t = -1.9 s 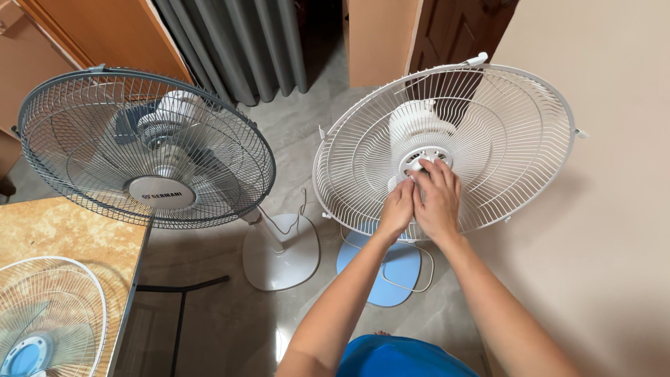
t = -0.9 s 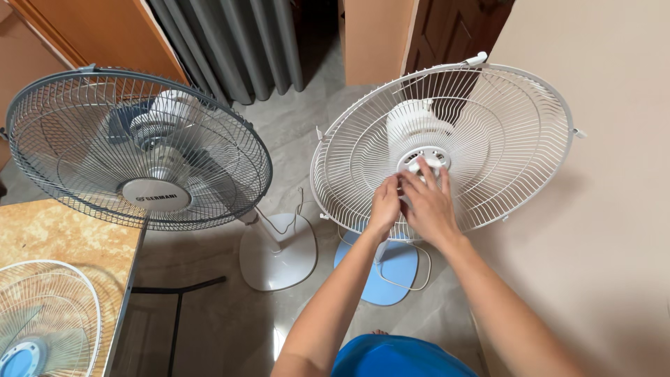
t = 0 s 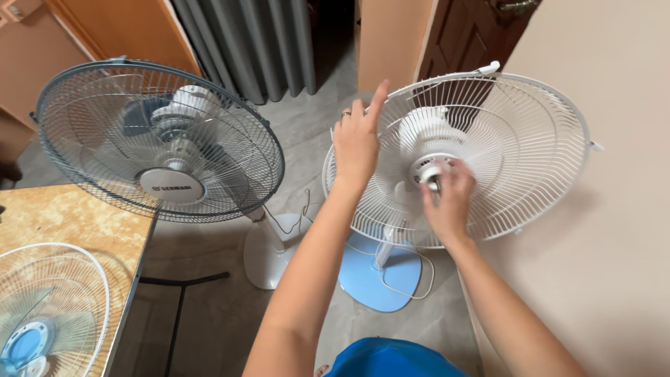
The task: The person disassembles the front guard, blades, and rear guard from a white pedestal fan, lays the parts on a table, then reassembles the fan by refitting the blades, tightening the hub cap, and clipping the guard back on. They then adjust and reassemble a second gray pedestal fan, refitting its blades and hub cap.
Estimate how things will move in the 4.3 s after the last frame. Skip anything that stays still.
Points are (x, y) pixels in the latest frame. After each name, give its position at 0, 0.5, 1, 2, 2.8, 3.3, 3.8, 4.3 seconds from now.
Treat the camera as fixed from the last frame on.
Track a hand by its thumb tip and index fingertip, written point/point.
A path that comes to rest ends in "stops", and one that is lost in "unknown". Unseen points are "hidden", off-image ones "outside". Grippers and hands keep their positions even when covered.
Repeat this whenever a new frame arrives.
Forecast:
white plastic locking ring nut: (433, 174) (440, 174) (434, 176) (439, 178) (447, 190) (432, 209) (294, 234) (102, 336)
left hand: (369, 124)/(384, 81) (365, 123)/(386, 87) (366, 123)/(386, 88) (368, 128)/(388, 88) (399, 178)/(395, 147) (426, 214)/(424, 195) (294, 239)/(280, 225) (114, 340)/(85, 337)
right hand: (426, 186)/(439, 166) (423, 175)/(452, 162) (423, 182)/(445, 160) (424, 182)/(447, 170) (437, 196)/(459, 183) (445, 215)/(452, 208) (314, 223)/(308, 218) (126, 318)/(122, 305)

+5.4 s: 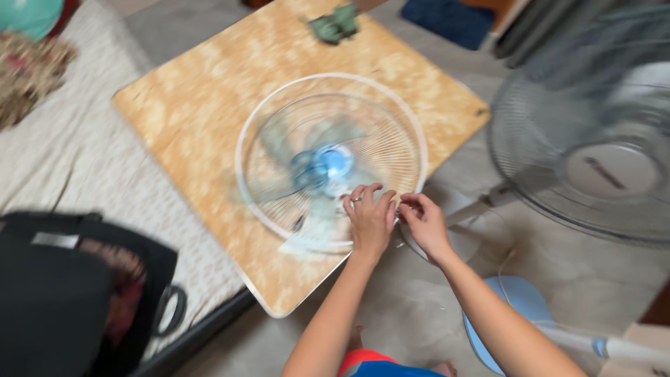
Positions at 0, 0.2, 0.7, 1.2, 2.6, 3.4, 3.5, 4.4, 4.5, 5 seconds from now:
white plastic locking ring nut: (348, 202) (348, 201) (348, 201) (348, 201) (348, 201) (348, 201) (348, 201) (348, 201) (348, 201) (328, 193)
white rear fan guard: outside outside outside outside outside outside (637, 259) (414, 143) (406, 120) (368, 69)
translucent blue fan blades: (309, 170) (309, 170) (309, 170) (309, 170) (309, 170) (309, 170) (309, 170) (309, 170) (309, 170) (297, 158)
round white hub cap: (337, 187) (337, 187) (337, 187) (337, 187) (337, 187) (337, 187) (337, 187) (337, 187) (337, 187) (311, 182)
left hand: (393, 206)/(394, 194) (471, 202)/(475, 190) outside outside outside/(655, 267) (466, 235)/(486, 236) (419, 233)/(443, 230) (277, 226)/(287, 228) (301, 225)/(302, 226) (277, 217)/(280, 217)
right hand: (403, 206)/(402, 198) (487, 215)/(484, 209) outside outside outside outside outside (523, 172)/(505, 169) (509, 153)/(495, 151) (457, 108)/(449, 103)

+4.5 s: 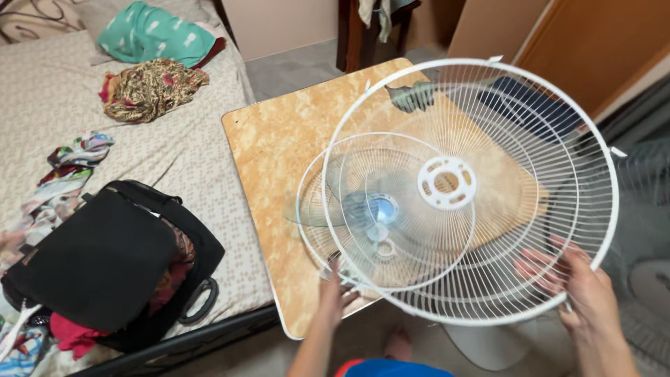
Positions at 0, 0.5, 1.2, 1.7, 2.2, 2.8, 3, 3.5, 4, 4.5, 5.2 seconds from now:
white plastic locking ring nut: (385, 248) (369, 237) (275, 267) (290, 239) (289, 226) (289, 226) (289, 226) (292, 232) (294, 235) (303, 218) (428, 224)
white rear fan guard: (461, 188) (433, 134) (430, 166) (445, 177) (436, 171) stops
white front fan guard with blue center: (384, 209) (373, 204) (276, 233) (285, 205) (281, 193) stops
translucent blue fan blades: (357, 209) (349, 197) (250, 225) (260, 201) (259, 190) (331, 118) (383, 143) (438, 152) (441, 157) (438, 123) (447, 125)
round white hub cap: (375, 232) (356, 222) (261, 253) (275, 227) (272, 214) (272, 214) (272, 214) (273, 221) (281, 223) (288, 208) (416, 201)
left hand: (336, 261)/(336, 263) (316, 247)/(318, 249) (209, 296)/(219, 295) (234, 268)/(235, 272) (231, 256)/(249, 249) (293, 207)/(311, 204) (341, 205)/(349, 200) (305, 242)/(290, 223) (304, 245)/(292, 224) (315, 227)/(301, 209) (440, 234)/(428, 204)
right hand: (566, 247)/(551, 241) (516, 189)/(509, 183) (472, 218)/(476, 215) (452, 241)/(445, 238) (405, 242)/(400, 247) (413, 213)/(407, 204) (455, 215)/(447, 208) (479, 223)/(477, 216) (485, 225)/(482, 219) (493, 208)/(489, 201) (511, 225)/(505, 214)

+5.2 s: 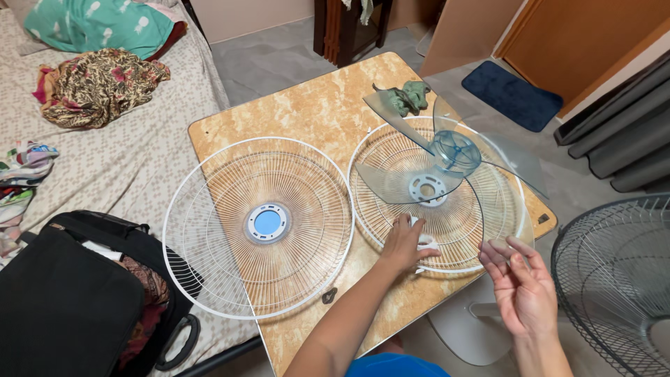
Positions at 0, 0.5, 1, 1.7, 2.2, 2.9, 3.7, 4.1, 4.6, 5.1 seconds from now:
white plastic locking ring nut: (426, 245) (424, 229) (424, 229) (424, 229) (448, 226) (328, 220) (294, 202) (280, 183) stops
white rear fan guard: (432, 192) (432, 192) (432, 192) (438, 191) (450, 189) (313, 181) (290, 164) (286, 147) stops
white front fan guard with blue center: (264, 224) (264, 224) (267, 225) (269, 219) (267, 206) (293, 193) (288, 174) (279, 156) stops
translucent blue fan blades: (454, 153) (399, 156) (272, 201) (273, 217) (270, 206) (293, 188) (291, 169) (282, 154) stops
round white hub cap: (414, 222) (297, 246) (230, 224) (241, 213) (240, 200) (269, 188) (273, 157) (265, 142) hidden hidden
left hand: (438, 254)/(424, 220) (302, 249)/(297, 234) (226, 298)/(199, 296) (249, 290)/(231, 286) (242, 272)/(222, 268) (282, 266)/(267, 258) (292, 240)/(288, 230) (284, 233)/(281, 228) (471, 275)/(478, 278) outside
right hand: (517, 255)/(510, 241) (468, 244)/(462, 232) (349, 239)/(342, 234) (455, 242)/(455, 256) (477, 250)/(467, 246) (371, 239)/(362, 237) (361, 243)/(357, 245) (424, 284)/(408, 294) (559, 355)/(546, 348) outside

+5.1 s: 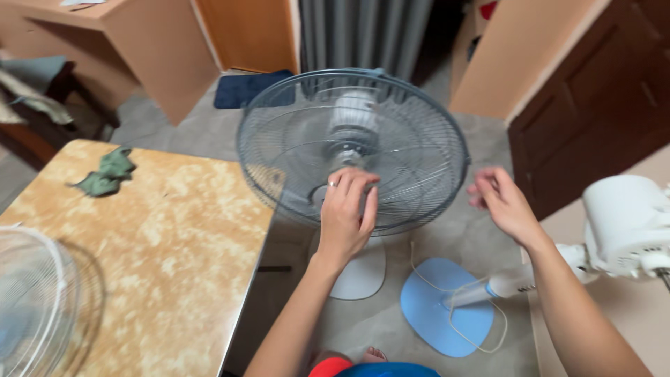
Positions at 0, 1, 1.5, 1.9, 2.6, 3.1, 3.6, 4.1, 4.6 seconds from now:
gray pedestal fan: (352, 154) (345, 161) (340, 162) (340, 164) (353, 163) (364, 168) (370, 169) (373, 167) (369, 164)
left hand: (374, 191)/(375, 178) (457, 203)/(455, 145) (442, 207)/(448, 147) (443, 200)/(447, 138) (370, 134)/(332, 62) (390, 144)/(358, 78) (404, 146)/(369, 81) (410, 141)/(370, 69) (267, 123)/(237, 119)
right hand: (482, 183)/(477, 180) (460, 186)/(457, 190) (447, 164)/(464, 184) (441, 162)/(459, 177) (355, 85)/(373, 84) (370, 99)/(400, 102) (385, 98)/(417, 94) (395, 98)/(427, 82) (377, 133)/(410, 59)

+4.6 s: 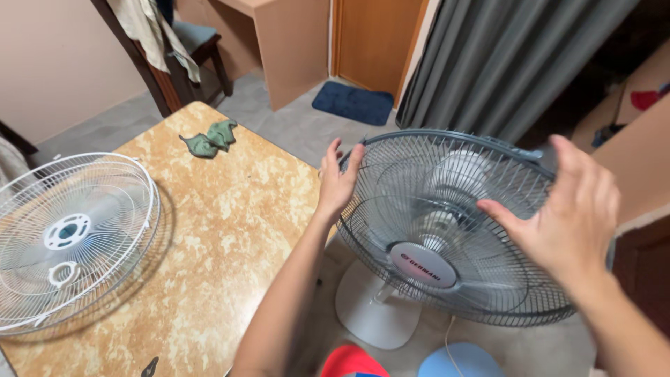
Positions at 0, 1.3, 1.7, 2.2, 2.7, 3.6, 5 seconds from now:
gray pedestal fan: (455, 228) (456, 228) (447, 220) (456, 222) (462, 230) (462, 231) (473, 233)
left hand: (368, 150)/(340, 134) (477, 214)/(491, 149) (422, 160)/(425, 123) (382, 160)/(380, 156) (364, 204)/(382, 168) (377, 203)/(388, 167) (364, 229)/(356, 246)
right hand: (484, 206)/(561, 145) (475, 222)/(565, 199) (466, 195)/(560, 169) (447, 149)/(478, 150) (458, 166)/(488, 166) (485, 176)/(500, 169) (501, 181)/(524, 167)

